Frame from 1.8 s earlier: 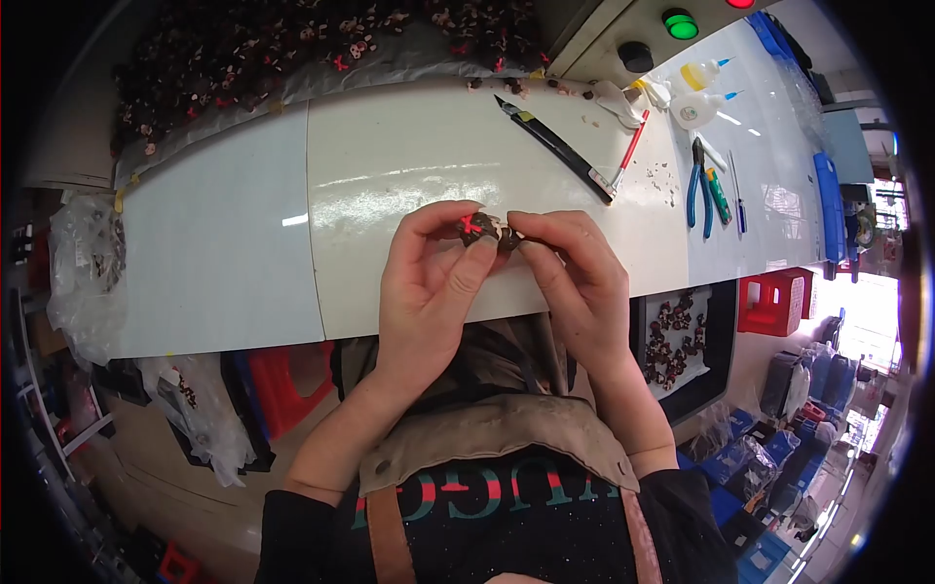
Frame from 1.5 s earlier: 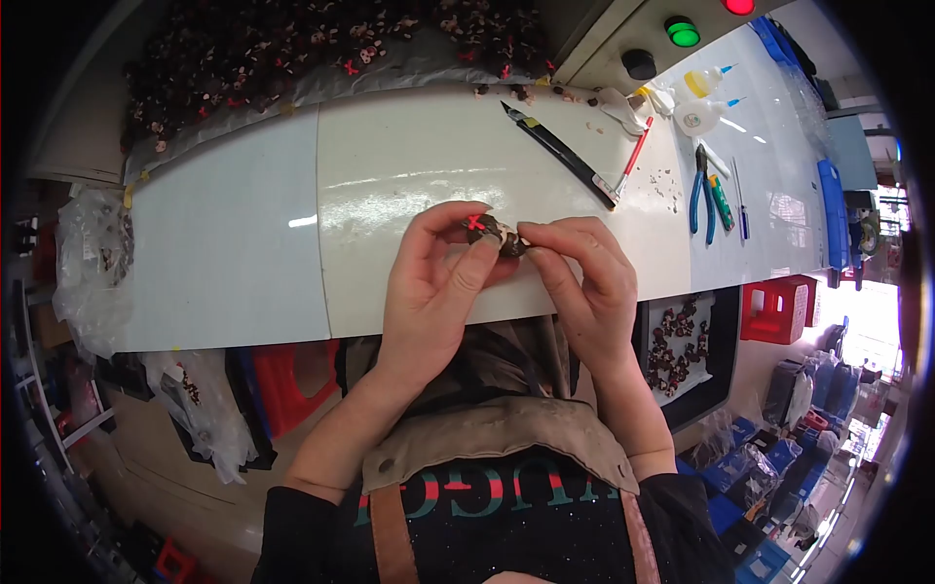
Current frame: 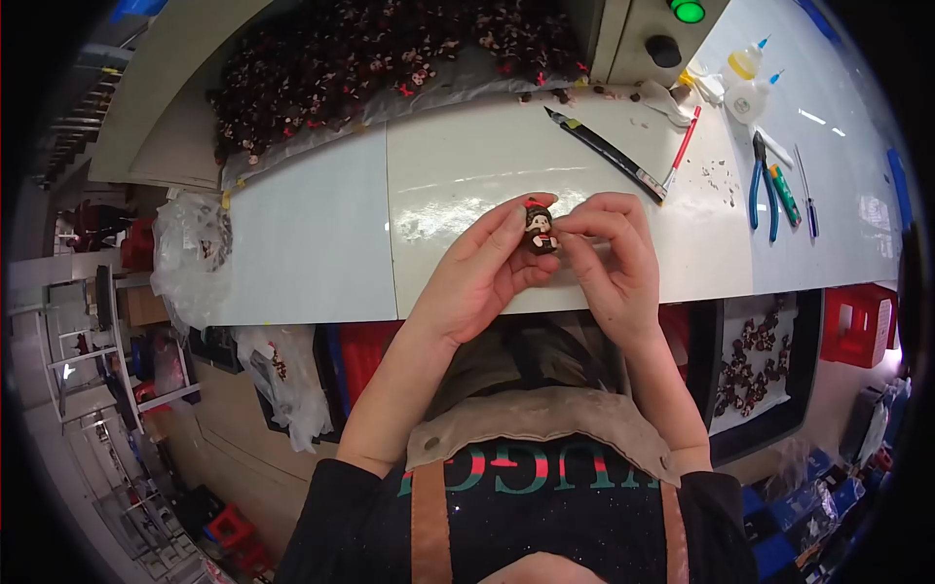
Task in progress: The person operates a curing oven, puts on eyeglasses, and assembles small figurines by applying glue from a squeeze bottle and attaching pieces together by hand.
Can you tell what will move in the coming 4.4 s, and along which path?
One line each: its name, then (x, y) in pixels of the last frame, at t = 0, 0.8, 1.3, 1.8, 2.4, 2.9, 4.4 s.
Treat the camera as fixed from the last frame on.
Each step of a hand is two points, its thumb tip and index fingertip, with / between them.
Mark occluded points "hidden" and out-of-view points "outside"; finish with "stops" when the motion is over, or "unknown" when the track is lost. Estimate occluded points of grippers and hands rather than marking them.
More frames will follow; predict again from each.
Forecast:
small brown figurine with red bow: (539, 228) (532, 228) (534, 228) (535, 229) (534, 229) (558, 231) (534, 232)
left hand: (510, 210)/(548, 200) (509, 214)/(538, 200) (507, 216)/(540, 198) (510, 216)/(540, 202) (507, 218)/(539, 196) (527, 232)/(551, 204) (513, 223)/(533, 201)
right hand: (567, 240)/(562, 223) (557, 246)/(551, 229) (556, 254)/(554, 235) (551, 258)/(548, 242) (553, 260)/(561, 243) (569, 262)/(569, 253) (557, 254)/(549, 222)

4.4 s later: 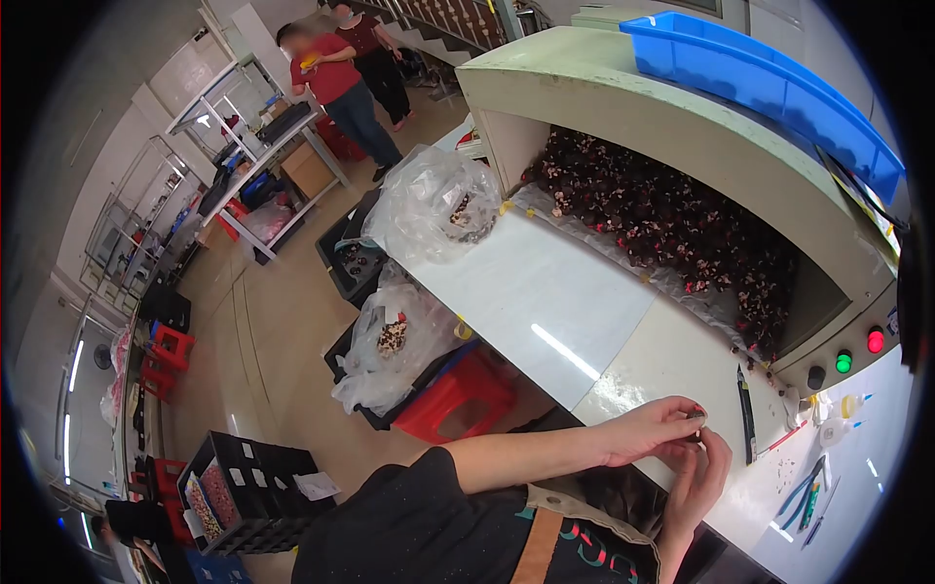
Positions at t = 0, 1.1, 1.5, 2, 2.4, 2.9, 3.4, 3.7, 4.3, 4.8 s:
small brown figurine with red bow: (697, 431) (681, 402) (681, 408) (681, 409) (677, 419) (682, 427) (689, 436) (686, 436) stops
left hand: (697, 418)/(704, 414) (684, 417)/(693, 388) (686, 425)/(695, 395) (681, 414)/(693, 392) (681, 407)/(690, 405) (684, 412)/(693, 404) (691, 427)/(697, 419) (689, 431)/(695, 421) (685, 424)/(702, 400) (683, 416)/(701, 403)
right hand: (697, 450)/(709, 432) (723, 458)/(724, 442) (723, 457)/(726, 440) (720, 456)/(726, 439) (711, 454)/(710, 449) (696, 457)/(708, 450) (689, 455)/(704, 447) (684, 457)/(697, 452) stops

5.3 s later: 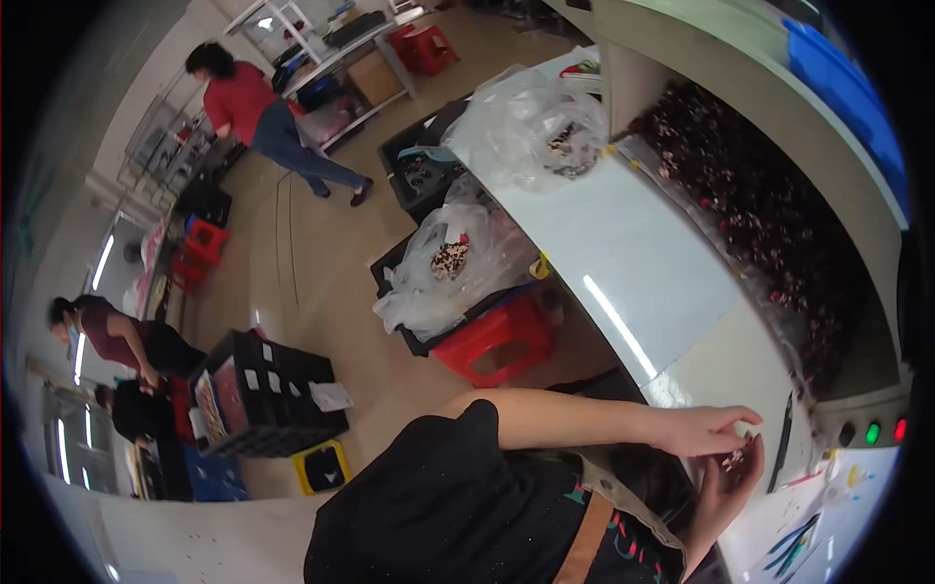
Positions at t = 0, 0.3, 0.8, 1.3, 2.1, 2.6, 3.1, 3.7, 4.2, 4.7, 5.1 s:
left hand: (735, 444)/(754, 422) (736, 447)/(750, 424) (733, 452)/(753, 427) (729, 459)/(747, 450) (727, 526)/(738, 516) outside (592, 525)/(669, 421) outside outside outside outside
right hand: (711, 461)/(757, 438) (725, 458)/(756, 440) outside outside outside (772, 495)/(768, 493) outside (668, 353)/(664, 361) (660, 363)/(661, 365) stops

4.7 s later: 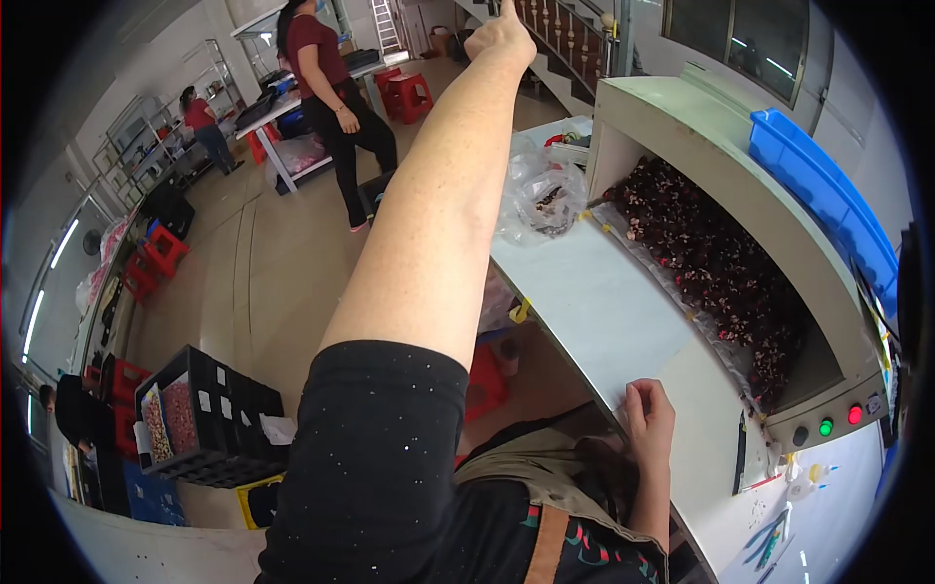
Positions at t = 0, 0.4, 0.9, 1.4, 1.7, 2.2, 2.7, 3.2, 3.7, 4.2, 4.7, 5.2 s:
left hand: (514, 38)/outside (525, 49)/(481, 7) (526, 52)/(478, 9) (537, 69)/(501, 25) (541, 91)/(508, 49) (550, 59)/(530, 17) (560, 200)/(554, 161) (618, 306)/(627, 288) (631, 340)/(638, 331) (631, 341)/(639, 332) (625, 337)/(635, 325) (723, 294)/(730, 282)
right hand: (631, 391)/(632, 393) (632, 392)/(635, 392) (630, 393)/(634, 393) (630, 395)/(633, 393) (631, 395)/(634, 393) (630, 397)/(633, 395) (633, 397)/(636, 398) (630, 399)/(634, 404) (627, 397)/(634, 401) (627, 399)/(634, 401) (627, 398)/(633, 400) (654, 433)/(660, 436)

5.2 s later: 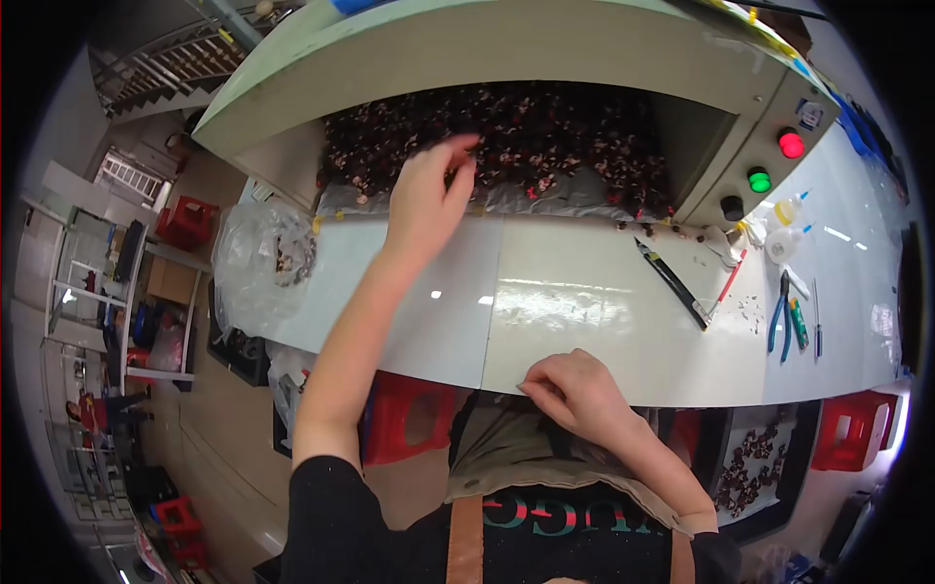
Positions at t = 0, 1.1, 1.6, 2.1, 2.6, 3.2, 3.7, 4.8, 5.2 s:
small brown figurine with red bow: hidden (582, 330) (566, 339) (561, 342) (570, 346) (568, 345) (568, 354) (579, 363) (578, 364)
white glue squeeze bottle with blue nozzle: (783, 244) (783, 244) (783, 244) (783, 244) (783, 244) (783, 244) (786, 246) (659, 377) (658, 373)
left hand: (472, 170)/(471, 147) (568, 330)/(577, 299) (549, 337)/(556, 303) (542, 334)/(550, 314) (551, 333)/(563, 319) (553, 340)/(568, 313) (553, 341)/(575, 321) (566, 344)/(592, 337) (567, 343)/(594, 339)
right hand: (526, 392)/(537, 387) (585, 357)/(601, 321) (567, 366)/(586, 339) (566, 365)/(582, 334) (565, 370)/(588, 335) (644, 367)/(673, 340) (774, 244)/(789, 244) (646, 403)/(668, 365) (648, 398)/(671, 362)

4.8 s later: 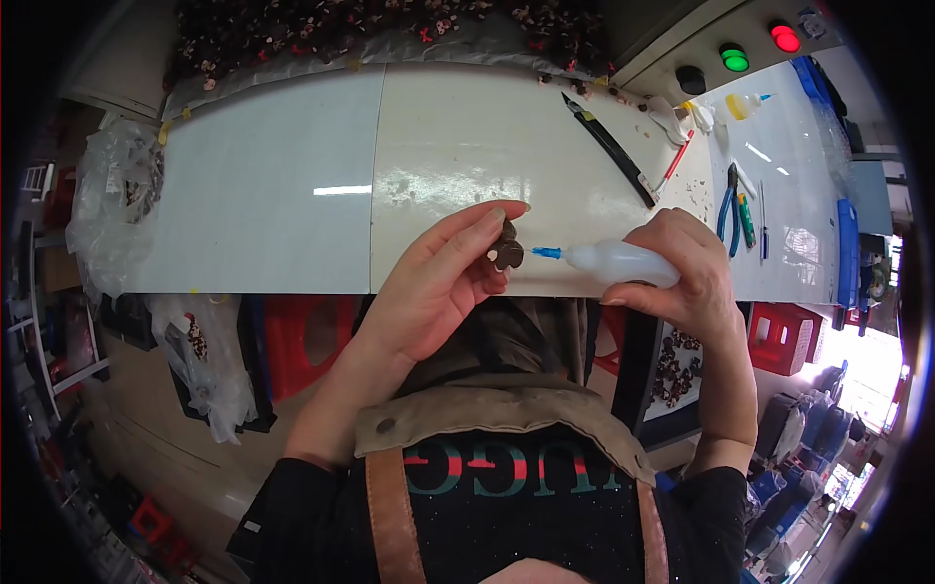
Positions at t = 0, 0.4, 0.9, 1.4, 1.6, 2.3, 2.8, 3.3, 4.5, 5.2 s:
small brown figurine with red bow: (505, 247) (506, 247) (507, 246) (510, 243) (505, 236) (464, 204) (500, 215) (492, 206) (521, 223) (524, 228)
white glue squeeze bottle with blue nozzle: (622, 264) (622, 259) (626, 258) (631, 256) (682, 223) (761, 160) (736, 150) (750, 156) stops
left hand: (486, 219)/(520, 210) (487, 218)/(524, 212) (487, 218)/(524, 212) (485, 215)/(518, 210) (486, 224)/(511, 198) (449, 223)/(458, 159) (480, 219)/(500, 173) (468, 209)/(491, 164) (516, 254)/(520, 195) (520, 259)/(531, 202)
right hand: (605, 300)/(631, 249) (606, 292)/(635, 245) (610, 291)/(638, 243) (616, 286)/(640, 237) (667, 246)/(680, 210) (747, 156)/(753, 158) (727, 149)/(754, 147) (607, 224)/(645, 184) (538, 257)/(556, 217) (539, 254)/(555, 217)

